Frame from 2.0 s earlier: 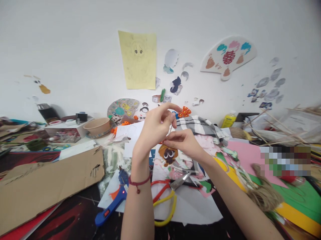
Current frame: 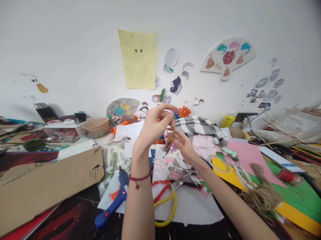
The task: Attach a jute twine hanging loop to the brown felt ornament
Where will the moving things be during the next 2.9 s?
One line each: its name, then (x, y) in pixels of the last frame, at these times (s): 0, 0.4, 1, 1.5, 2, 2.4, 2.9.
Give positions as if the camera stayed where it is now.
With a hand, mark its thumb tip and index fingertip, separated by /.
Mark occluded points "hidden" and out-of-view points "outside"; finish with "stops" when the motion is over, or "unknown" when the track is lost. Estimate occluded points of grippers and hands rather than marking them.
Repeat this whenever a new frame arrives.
brown felt ornament with twine loop: (169, 143) (170, 145) (173, 152) (176, 157) (173, 162) (173, 175) (163, 185)
blue hot glue gun: (116, 198) (116, 198) (116, 198) (116, 198) (116, 198) (116, 198) (125, 195)
left hand: (175, 114)/(182, 112) (181, 116)/(186, 115) (185, 118)/(190, 119) (186, 119)/(191, 122) (165, 141)/(161, 138) (120, 216)/(114, 202) (114, 211)/(116, 193)
right hand: (173, 141)/(169, 129) (173, 141)/(168, 135) (173, 144)/(171, 141) (173, 146)/(174, 143) (173, 153)/(172, 150) (170, 165)/(169, 163) (158, 171)/(157, 172)

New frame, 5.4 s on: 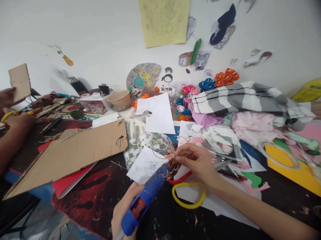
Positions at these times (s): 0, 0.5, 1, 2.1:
brown felt ornament with twine loop: (174, 166) (174, 166) (171, 168) (174, 205)
blue hot glue gun: (145, 199) (142, 203) (110, 202) hidden
left hand: (138, 200)/(147, 187) (136, 198)/(145, 188) (118, 208)/(128, 183) (85, 223)/(123, 200)
right hand: (174, 158)/(176, 155) (174, 154)/(174, 152) (171, 159)/(171, 157) (160, 198)/(157, 196)

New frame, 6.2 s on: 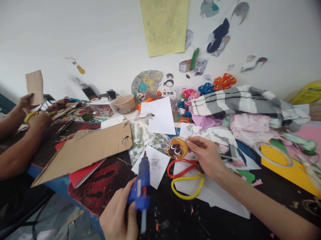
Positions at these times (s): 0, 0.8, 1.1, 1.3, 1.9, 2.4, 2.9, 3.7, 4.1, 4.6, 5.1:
brown felt ornament with twine loop: (177, 149) (210, 161) (222, 165) (224, 168) (223, 170) (226, 171) (229, 176) (235, 176) (238, 178) (235, 177) (233, 177)
right hand: (186, 142)/(187, 142) (217, 148)/(214, 146) (232, 154)/(226, 150) (233, 157)/(227, 153) (228, 155)/(221, 151) (223, 157)/(218, 152) (220, 158)/(219, 156) (227, 156)/(226, 155) (229, 155)/(227, 155) (229, 157)/(228, 159) (226, 156)/(225, 160)

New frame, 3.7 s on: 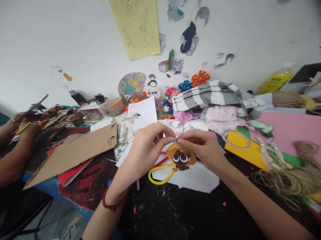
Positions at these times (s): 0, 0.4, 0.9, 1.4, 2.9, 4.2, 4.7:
brown felt ornament with twine loop: (181, 157) (182, 158) (181, 158) (180, 158) (180, 160) (184, 168) (185, 170)
left hand: (173, 138)/(174, 139) (176, 137)/(176, 140) (178, 138)/(176, 139) (177, 138)/(177, 141) (180, 142)/(177, 139) (182, 146)/(176, 146) (178, 148)/(174, 144)
right hand: (178, 142)/(179, 142) (179, 141)/(179, 142) (179, 142)/(180, 144) (178, 143)/(177, 146) (176, 146)/(176, 148) (176, 151)/(176, 152) (178, 151)/(177, 152)

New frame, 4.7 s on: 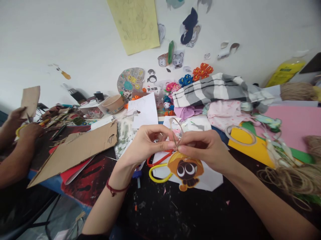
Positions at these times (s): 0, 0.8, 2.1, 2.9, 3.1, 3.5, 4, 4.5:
brown felt ornament with twine loop: (186, 169) (185, 166) (175, 154) (185, 163) (189, 164) (191, 164) (195, 167) (196, 167)
left hand: (178, 146)/(174, 142) (182, 145)/(175, 142) (180, 119)/(183, 129) (185, 121)/(188, 128) (181, 139)/(182, 133) (183, 147)/(182, 145) (184, 151)/(184, 146) (186, 153)/(184, 149)
right hand: (178, 150)/(177, 151) (178, 147)/(178, 150) (176, 147)/(174, 142) (180, 148)/(180, 143) (182, 147)/(181, 144) (181, 148)/(180, 147) (182, 150)/(180, 152) (182, 151)/(181, 153)

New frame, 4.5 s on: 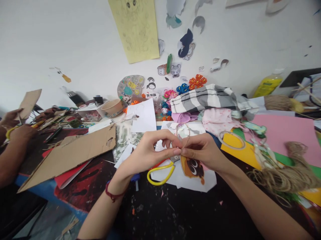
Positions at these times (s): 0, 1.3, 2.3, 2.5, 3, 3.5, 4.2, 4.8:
brown felt ornament with twine loop: (192, 167) (193, 157) (187, 87) (171, 97) (158, 104) (164, 107) (166, 108) (171, 111)
left hand: (183, 153)/(182, 150) (190, 140)/(185, 129) (184, 44)/(184, 45) (167, 47)/(172, 59) (158, 44)/(165, 54) (168, 54)/(173, 64) (170, 53)/(173, 62) (174, 52)/(177, 62)
right hand: (179, 152)/(178, 155) (183, 142)/(184, 146) (183, 74)/(188, 78) (169, 89)/(176, 91) (165, 99)/(164, 86) (172, 94)/(171, 90) (169, 95)/(173, 96) (174, 96)/(180, 100)

